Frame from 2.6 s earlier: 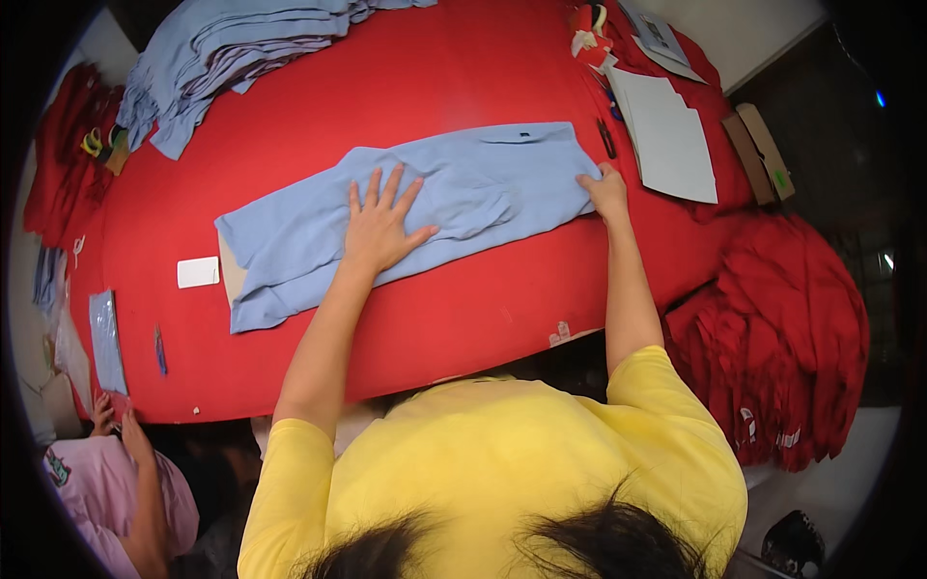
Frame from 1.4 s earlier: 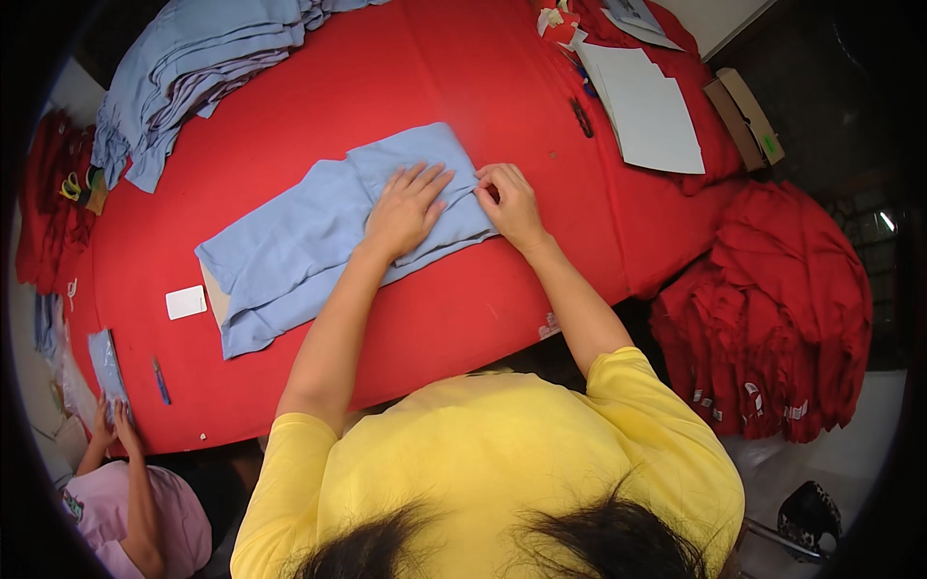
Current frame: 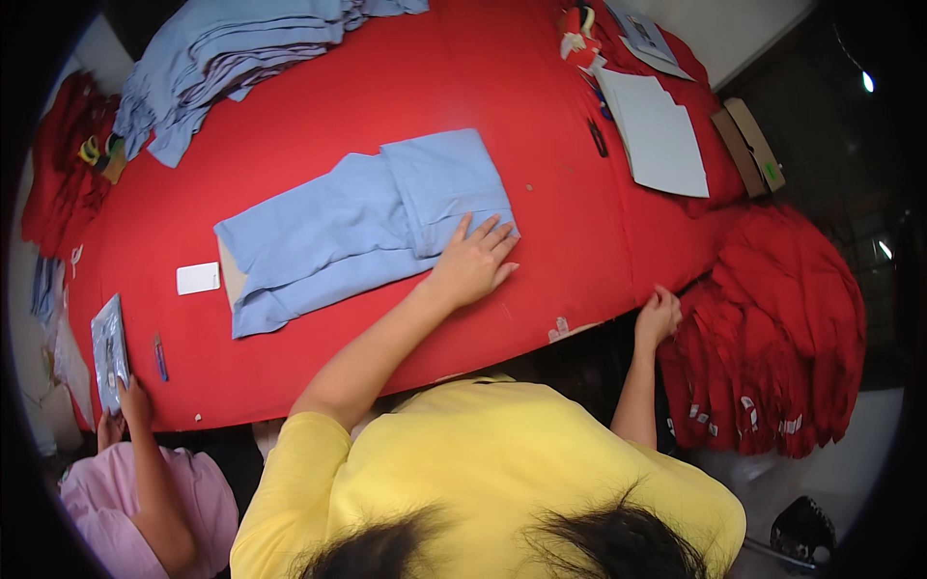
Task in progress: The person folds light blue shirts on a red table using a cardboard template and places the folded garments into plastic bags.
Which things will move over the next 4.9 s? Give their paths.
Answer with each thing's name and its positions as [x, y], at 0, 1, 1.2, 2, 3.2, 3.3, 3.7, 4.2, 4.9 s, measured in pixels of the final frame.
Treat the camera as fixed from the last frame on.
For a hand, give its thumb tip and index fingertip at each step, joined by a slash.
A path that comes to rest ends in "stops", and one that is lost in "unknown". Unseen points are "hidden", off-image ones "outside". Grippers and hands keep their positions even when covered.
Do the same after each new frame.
light blue shirt with hang tag and cardboard insert: [369, 229] [296, 246] [293, 248] [300, 252] [342, 197] [344, 193] [346, 197] [344, 197] [329, 181]
left hand: [509, 262]/[511, 228] [240, 252]/[226, 264] [237, 260]/[220, 265] [239, 267]/[231, 276] [342, 273]/[290, 260] [318, 270]/[282, 257] [289, 250]/[281, 254] [296, 254]/[296, 257] [268, 145]/[275, 143]
right hand: [650, 292]/[654, 290] [368, 217]/[369, 207] [345, 232]/[345, 209] [367, 224]/[372, 217] [311, 243]/[292, 207] [318, 239]/[302, 206] [404, 243]/[415, 238] [410, 238]/[422, 238] [371, 128]/[368, 124]

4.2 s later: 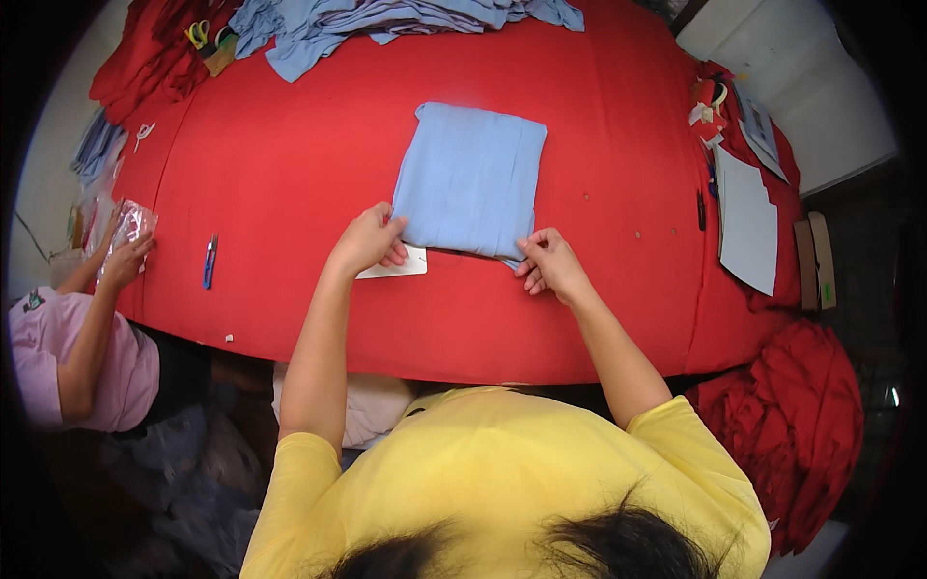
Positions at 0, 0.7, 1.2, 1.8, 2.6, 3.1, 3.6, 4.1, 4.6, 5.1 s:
light blue shirt with hang tag and cardboard insert: [471, 181] [472, 162] [469, 187] [476, 184] [483, 183] [474, 188] [455, 230] [443, 250] [438, 244] [450, 252]
left hand: [405, 218]/[399, 220] [420, 101]/[424, 102] [404, 227]/[388, 225] [430, 172]/[403, 152] [422, 186]/[391, 175] [415, 225]/[410, 212] [364, 128]/[360, 146] [395, 172]/[382, 170] [488, 282]/[480, 256] [409, 180]/[401, 171]
right hand: [521, 243]/[529, 246] [533, 129]/[526, 124] [502, 244]/[515, 252] [508, 252]/[515, 239] [447, 179]/[464, 137] [498, 270]/[491, 239] [514, 132]/[492, 120] [524, 214]/[511, 207] [499, 193]/[498, 193] [596, 137]/[604, 128]

